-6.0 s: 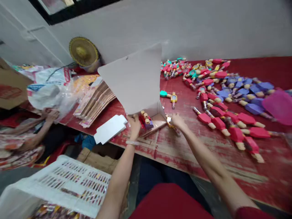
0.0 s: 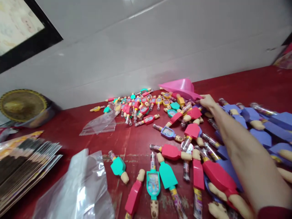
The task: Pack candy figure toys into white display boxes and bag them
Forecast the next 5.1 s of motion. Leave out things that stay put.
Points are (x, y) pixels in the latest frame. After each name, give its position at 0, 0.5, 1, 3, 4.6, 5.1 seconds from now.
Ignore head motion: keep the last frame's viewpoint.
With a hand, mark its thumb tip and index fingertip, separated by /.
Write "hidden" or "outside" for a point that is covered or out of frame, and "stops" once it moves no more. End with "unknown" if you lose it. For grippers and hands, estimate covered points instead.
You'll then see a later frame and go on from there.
pink plastic scoop: (182, 89) (186, 103) (193, 126) stops
bunch of colorful candy toys: (169, 105) (157, 133) (133, 190) stops

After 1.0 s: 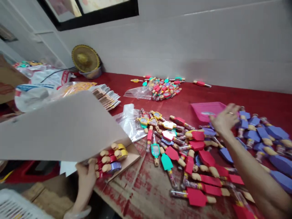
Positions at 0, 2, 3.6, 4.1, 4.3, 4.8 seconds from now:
printed display box with white lid: hidden (99, 146) (96, 152) (104, 144) (102, 143) (102, 147)
green candy figure toy: hidden hidden (114, 156) (119, 151) stops
right hand: (203, 116)/(219, 107) (166, 137)/(166, 132) (120, 147)/(126, 143) (122, 143)/(127, 142) (121, 139)/(125, 132) (142, 129)/(143, 126)

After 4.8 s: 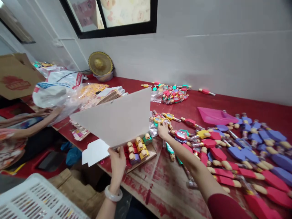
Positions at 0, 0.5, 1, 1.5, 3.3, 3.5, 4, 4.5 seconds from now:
printed display box with white lid: (129, 137) (133, 134) (133, 134) (133, 134) (137, 135) (136, 136) (136, 137) (151, 183)
green candy figure toy: hidden (156, 148) (150, 142) (149, 143) hidden hidden hidden hidden
green candy figure toy: (170, 149) hidden hidden hidden (173, 159) (159, 157) (153, 151) hidden
left hand: (123, 145)/(117, 146) (124, 145)/(119, 145) (123, 145)/(118, 144) (124, 144)/(118, 144) (125, 143)/(121, 142) (125, 143)/(121, 142) (125, 141)/(121, 140) (131, 215)/(122, 179)
right hand: (159, 126)/(160, 124) (160, 139)/(162, 144) (150, 140)/(152, 141) (149, 140)/(151, 141) (181, 160)/(177, 154) (169, 160)/(162, 156) (159, 151)/(152, 148) unknown

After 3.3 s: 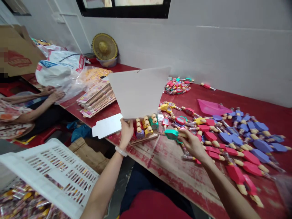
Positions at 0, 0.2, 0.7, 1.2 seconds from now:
printed display box with white lid: (141, 114) (141, 115) (141, 115) (153, 149)
green candy figure toy: (172, 134) (160, 133) (155, 129) hidden
left hand: (131, 120)/(127, 119) (131, 120)/(127, 119) (132, 117)/(128, 117) (137, 168)/(129, 145)
right hand: (178, 135)/(175, 131) (168, 135)/(162, 133) (160, 128)/(154, 127) unknown

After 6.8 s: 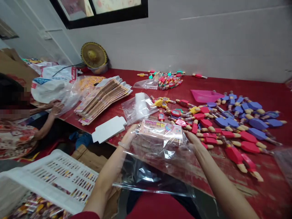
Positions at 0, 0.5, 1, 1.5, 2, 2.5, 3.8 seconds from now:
printed display box with white lid: (161, 133) (162, 144) (164, 159) (150, 133) stops
clear plastic bag: (157, 155) (160, 159) (164, 164) (153, 143) (151, 148) (151, 148) (152, 145)

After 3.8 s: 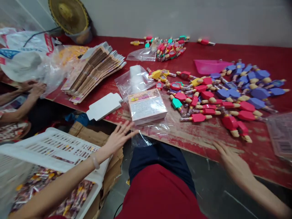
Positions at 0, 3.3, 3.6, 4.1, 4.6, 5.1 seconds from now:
stack of flat printed boxes: (94, 71) (94, 71) (94, 71) (79, 63) (28, 53) (28, 53)
folding white display box: hidden hidden hidden hidden (122, 7) (155, 7)
left hand: (125, 137)/(135, 131) (104, 78)/(106, 77) (108, 74)/(106, 72) (99, 60)/(99, 61) (75, 9)/(82, 20) (123, 18)/outside

